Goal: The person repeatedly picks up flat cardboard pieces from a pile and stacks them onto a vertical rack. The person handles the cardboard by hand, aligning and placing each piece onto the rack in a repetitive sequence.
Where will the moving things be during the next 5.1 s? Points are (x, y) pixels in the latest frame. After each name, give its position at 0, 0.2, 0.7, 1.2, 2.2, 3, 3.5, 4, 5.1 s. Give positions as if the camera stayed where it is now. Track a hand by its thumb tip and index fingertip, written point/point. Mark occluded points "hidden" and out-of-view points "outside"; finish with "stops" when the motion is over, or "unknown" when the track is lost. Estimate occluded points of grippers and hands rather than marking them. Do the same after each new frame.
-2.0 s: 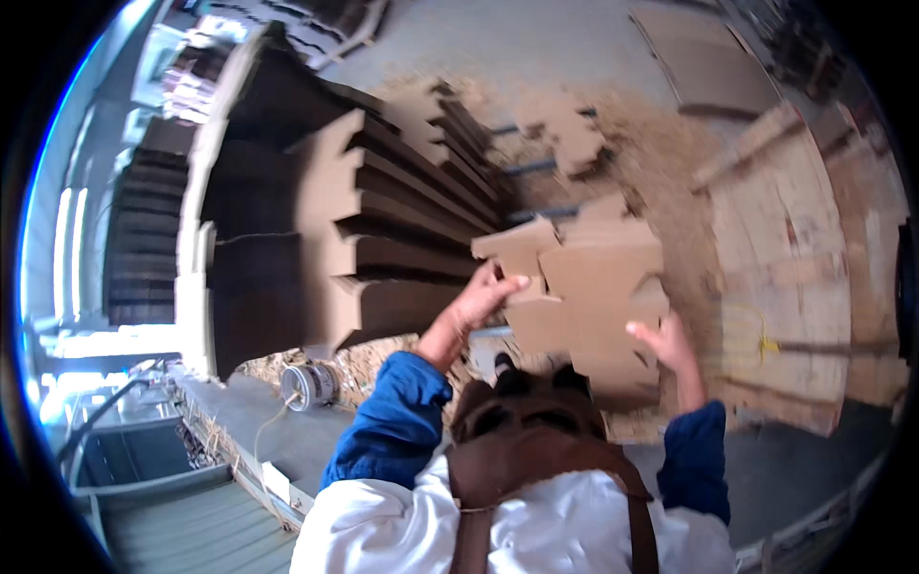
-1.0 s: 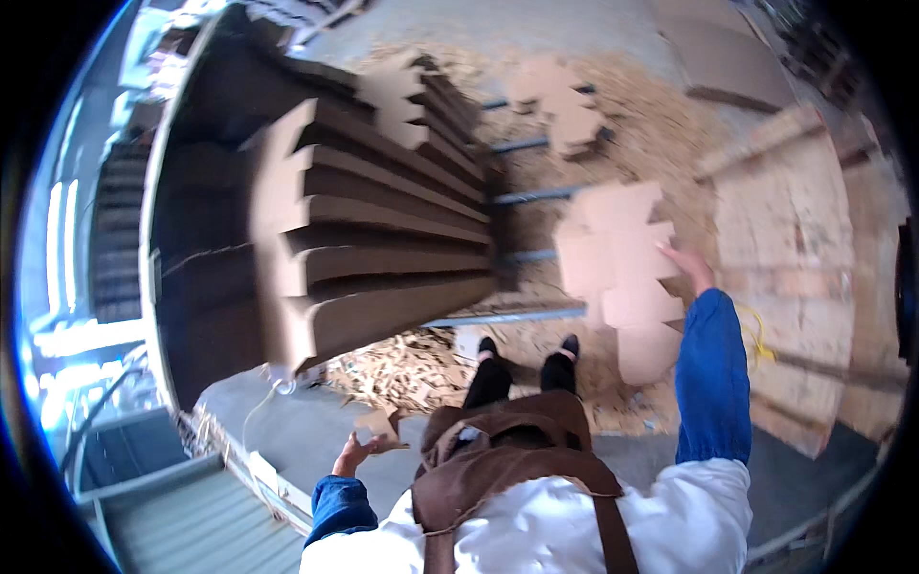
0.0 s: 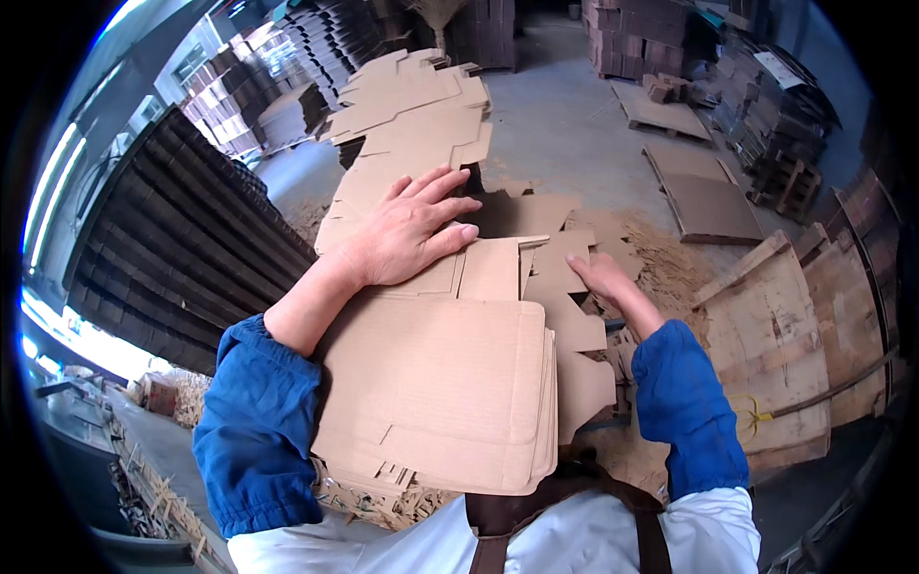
bundle of die-cut cardboard blanks: (557, 294) (547, 289) (538, 264) (543, 264) (718, 319) (719, 331) (727, 327) (698, 320) (734, 330)
small cardboard offcuts: hidden hidden hidden hidden (672, 199) (654, 267) (663, 266) (639, 248) (663, 275)
left hand: (469, 230)/(472, 200) (462, 232)/(465, 206) (462, 232)/(465, 206) (457, 220)/(461, 200) (710, 242)/(666, 230) (650, 254)/(640, 263) (640, 237)/(667, 259) (586, 230)/(629, 226) (650, 233)/(662, 243)
right hand: (571, 256)/(586, 270) (568, 247)/(572, 258) (548, 229)/(553, 235) (554, 237)/(555, 243) (725, 325)/(709, 313) (713, 369)/(713, 352) (721, 382)/(738, 344) (690, 369)/(718, 329) (737, 361)/(734, 348)

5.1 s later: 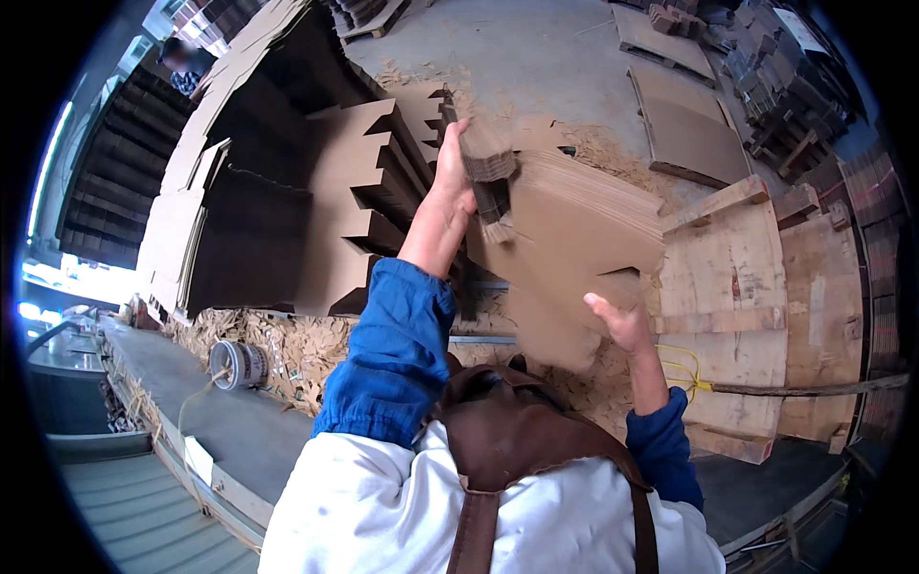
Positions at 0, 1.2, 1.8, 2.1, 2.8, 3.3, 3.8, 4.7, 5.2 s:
bundle of die-cut cardboard blanks: (572, 251) (582, 289) (571, 258) (571, 258) (571, 258) (571, 258) hidden hidden hidden
bundle of die-cut cardboard blanks: (339, 201) (339, 201) (339, 201) (339, 201) (373, 198) (365, 196) (356, 186) (438, 210) (542, 219)
small cardboard offcuts: (485, 169) (353, 434) hidden hidden hidden hidden hidden hidden hidden
left hand: (460, 120)/(490, 133) (340, 400)/(344, 419) (166, 335)/(188, 317) (139, 231)/(172, 201) (160, 144)/(185, 116) (245, 136)/(268, 117) (246, 138)/(263, 135) (246, 127)/(261, 130) (371, 131)/(378, 87)
right hand: (593, 299)/(595, 281) (621, 271)/(626, 272) (405, 169)/(429, 159) (264, 133)/(293, 97) (402, 161)/(429, 173) (385, 158)/(404, 173) (361, 147)/(379, 141) (484, 202)/(489, 203) (584, 255)/(592, 236)

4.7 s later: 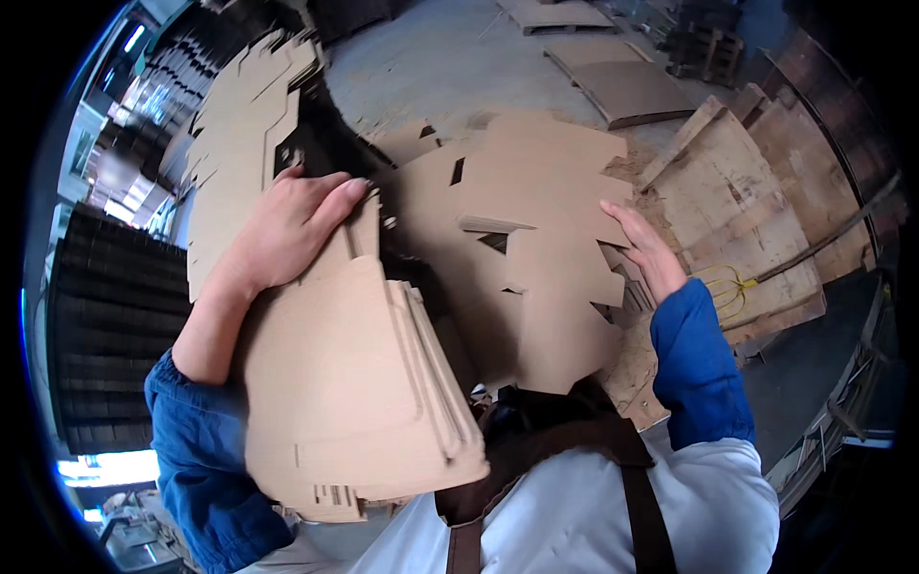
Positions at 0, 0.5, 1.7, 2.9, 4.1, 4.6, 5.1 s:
bundle of die-cut cardboard blanks: (546, 230) (628, 200) (649, 234) (677, 234) (629, 234) stops
bundle of die-cut cardboard blanks: (438, 237) (438, 237) (438, 237) (438, 237) (438, 237) (450, 257) (445, 236)
small cardboard offcuts: hidden (587, 85) (555, 193) (612, 183) hidden hidden hidden
left hand: (350, 187)/(348, 196) (551, 153)/(505, 108) (608, 225)/(554, 197) (612, 198)/(609, 193) (328, 564)/(320, 570) (250, 180)/(251, 137) (292, 194)/(291, 167)
right hand: (595, 203)/(584, 205) (679, 213)/(663, 198) (692, 250)/(678, 233) (717, 226)/(698, 210) (602, 210)/(601, 211) (465, 221)/(482, 217) (460, 200)/(461, 211)

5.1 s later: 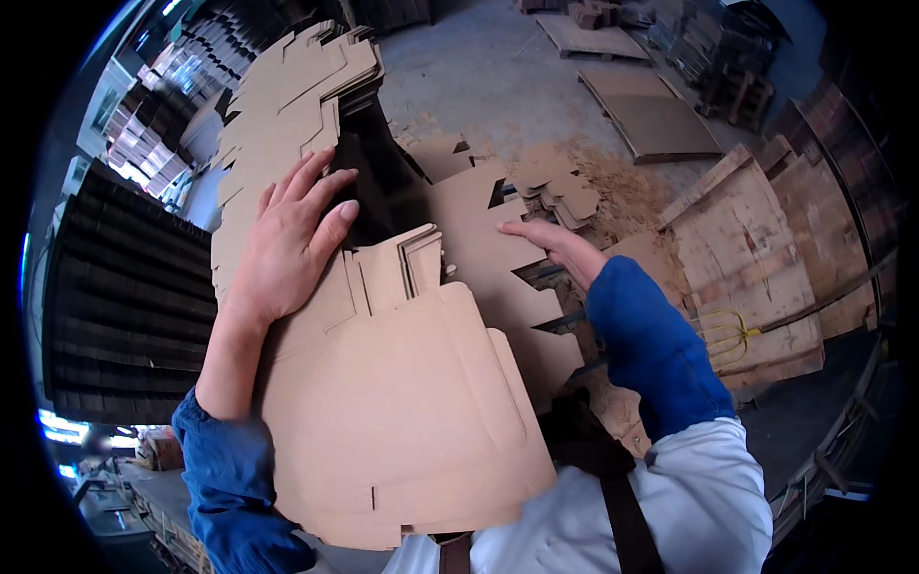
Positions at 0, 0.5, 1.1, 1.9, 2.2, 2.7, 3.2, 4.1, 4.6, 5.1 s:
bundle of die-cut cardboard blanks: (488, 265) (475, 244) (608, 244) (725, 257) (722, 258) (712, 265) (714, 270) (689, 301) (650, 278) (650, 278)
small cardboard offcuts: hidden hidden (526, 94) (625, 201) (619, 203) (606, 214) (604, 223) (588, 393) (440, 561) hidden
left hand: (349, 206)/(346, 174) (346, 201)/(349, 160) (339, 193)/(337, 149) (599, 173)/(597, 179) (589, 185)/(589, 177) (571, 203)/(589, 184) (574, 210)/(590, 192) (575, 357)/(560, 382) (438, 552)/(429, 557) (132, 383)/(138, 344)
right hand: (502, 227)/(500, 236) (473, 232)/(501, 230) (650, 223)/(630, 213) (701, 302)/(697, 280) (697, 312)/(695, 277) (683, 322)/(685, 287) (703, 311)/(703, 284) (704, 288)/(695, 287) (636, 260)/(637, 259) (506, 250)/(524, 249)

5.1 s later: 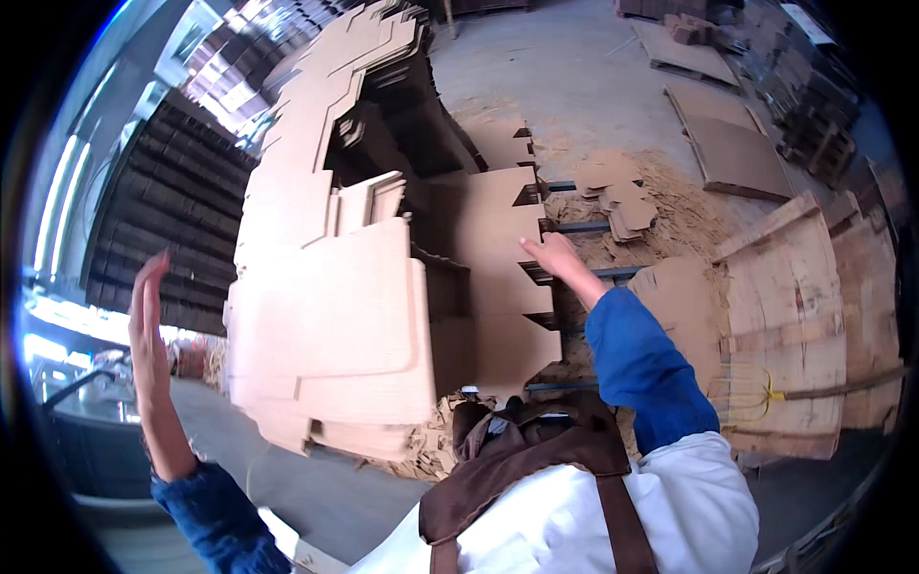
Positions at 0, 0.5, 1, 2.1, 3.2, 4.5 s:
bundle of die-cut cardboard blanks: (500, 273) (481, 271) (470, 232) (660, 274) (694, 300) (717, 314)
small cardboard offcuts: hidden hidden hidden (618, 158) (609, 222) (586, 232)
left hand: (148, 286)/(162, 258) (328, 158)/(329, 124) (336, 153)/(336, 121) (380, 126)/(365, 96) (566, 217)/(579, 197) (535, 218)/(577, 206)
right hand: (522, 242)/(544, 246) (512, 243)/(534, 253) (490, 230)/(504, 233) (698, 290)/(690, 273) (680, 347)/(704, 312) (671, 369)/(693, 320)

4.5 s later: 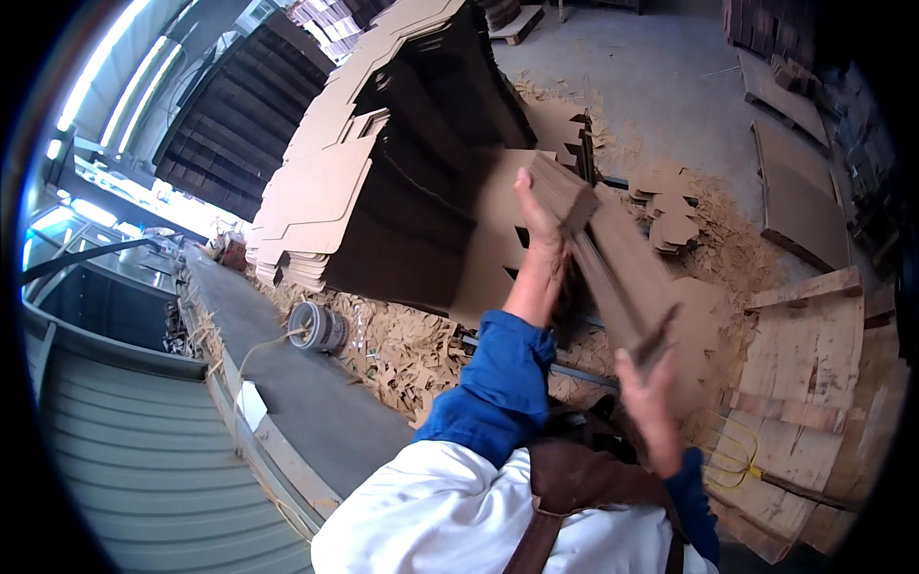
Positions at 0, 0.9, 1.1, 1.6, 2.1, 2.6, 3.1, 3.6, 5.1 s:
bundle of die-cut cardboard blanks: (626, 280) (675, 303) (702, 320) (719, 331) (720, 351) (716, 365) (675, 324) stops
small cardboard offcuts: (563, 194) (612, 223) (623, 231) (644, 256) (642, 259) (528, 389) (416, 461) hidden hidden
left hand: (519, 170)/(564, 171) (585, 203)/(610, 202) (605, 205)/(629, 208) (633, 226)/(655, 234) (621, 227)/(637, 231) (534, 352)/(518, 361) (364, 421)/(353, 411) (216, 152)/(237, 143) (376, 118)/(390, 99)
right hand: (620, 361)/(660, 321) (652, 372)/(687, 338) (688, 369)/(709, 343) (705, 381)/(722, 354) (728, 395)/(733, 377) (740, 369)/(733, 366) (680, 305)/(684, 304) (548, 216)/(569, 218) (531, 215)/(554, 228)

